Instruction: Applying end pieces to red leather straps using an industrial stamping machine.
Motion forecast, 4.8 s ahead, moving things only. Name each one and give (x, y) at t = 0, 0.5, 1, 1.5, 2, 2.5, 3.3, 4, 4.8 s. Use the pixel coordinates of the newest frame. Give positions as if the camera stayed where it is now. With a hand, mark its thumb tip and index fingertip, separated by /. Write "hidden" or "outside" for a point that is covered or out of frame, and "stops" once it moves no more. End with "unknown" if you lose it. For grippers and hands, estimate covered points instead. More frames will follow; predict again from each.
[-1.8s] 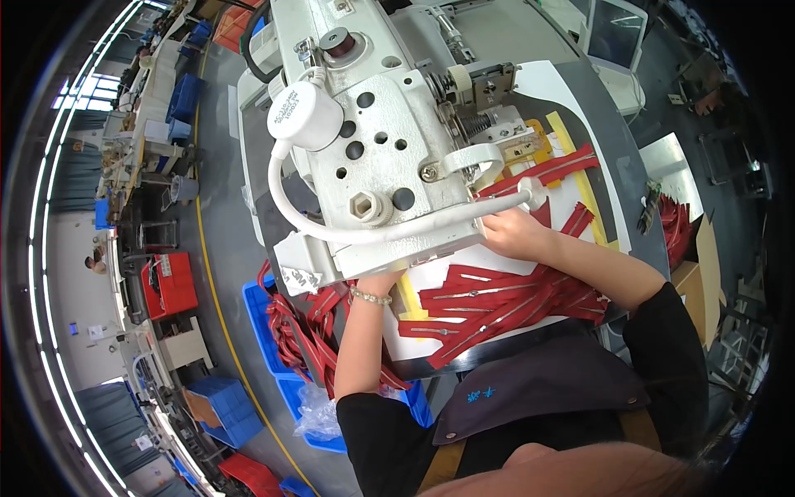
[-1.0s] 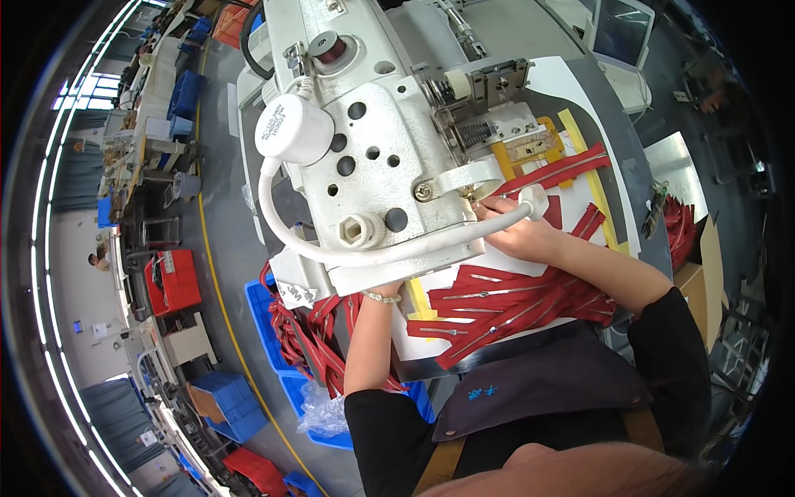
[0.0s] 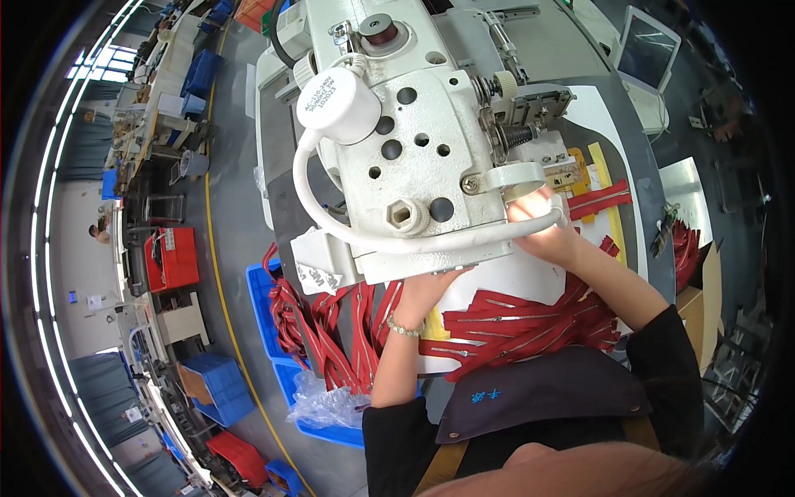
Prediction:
red zipper strap with leather end tab: (575, 206) (575, 206) (578, 209) (572, 218) (607, 226) (502, 320) (491, 329) (495, 327) (503, 320)
left hand: (476, 270)/(457, 250) (477, 269)/(454, 248) (475, 268)/(455, 252) (470, 266)/(449, 254) (472, 264)/(468, 255) (488, 296)/(489, 294) (485, 305)/(489, 309) (497, 297)/(484, 314) (492, 284)/(489, 303)
right hand: (506, 229)/(509, 213) (510, 221)/(516, 201) (509, 232)/(514, 218) (485, 238)/(488, 229) (531, 240)/(540, 237) (525, 303)/(524, 321) (514, 311)/(513, 326) (520, 306)/(509, 324) (521, 293)/(505, 320)

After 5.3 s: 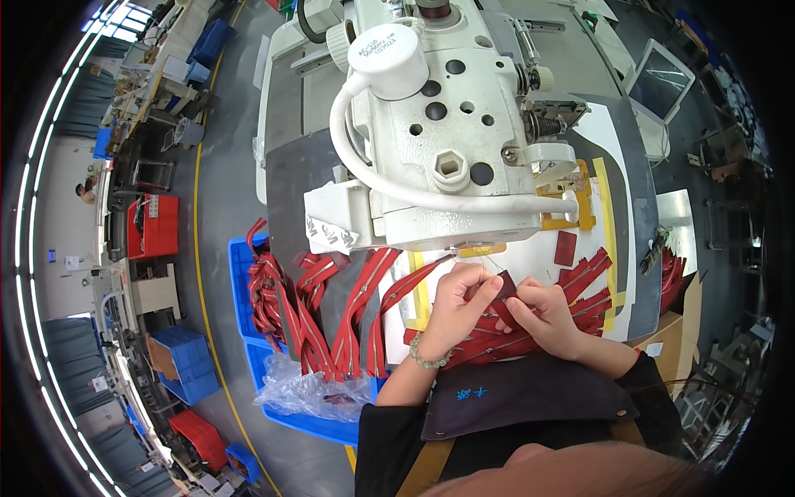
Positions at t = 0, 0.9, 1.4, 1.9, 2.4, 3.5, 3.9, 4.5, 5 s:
red zipper strap with leather end tab: (502, 308) (452, 286) (393, 284) stops
small dark red leather end piece: (565, 248) (565, 248) (565, 248) (565, 248) (562, 244) (512, 305) (498, 265) (488, 253) (488, 253)
bunch of red zipper straps: (345, 313) (347, 315) (293, 327) (294, 319) (304, 315) stops
left hand: (498, 279)/(491, 294) (427, 265)/(403, 250) (312, 263)/(287, 249) (310, 255)/(300, 240) (435, 282)/(429, 271) (501, 317)/(509, 302) (496, 276)/(492, 272) (486, 258)/(476, 266) (487, 259)/(475, 268)
right hand: (508, 305)/(513, 322) (494, 335)/(469, 338) (431, 371)/(399, 327) (529, 284)/(528, 271) (556, 265)/(575, 242) (510, 292)/(512, 293) (503, 263)/(503, 264) (492, 262)/(488, 253) (494, 261)/(487, 252)

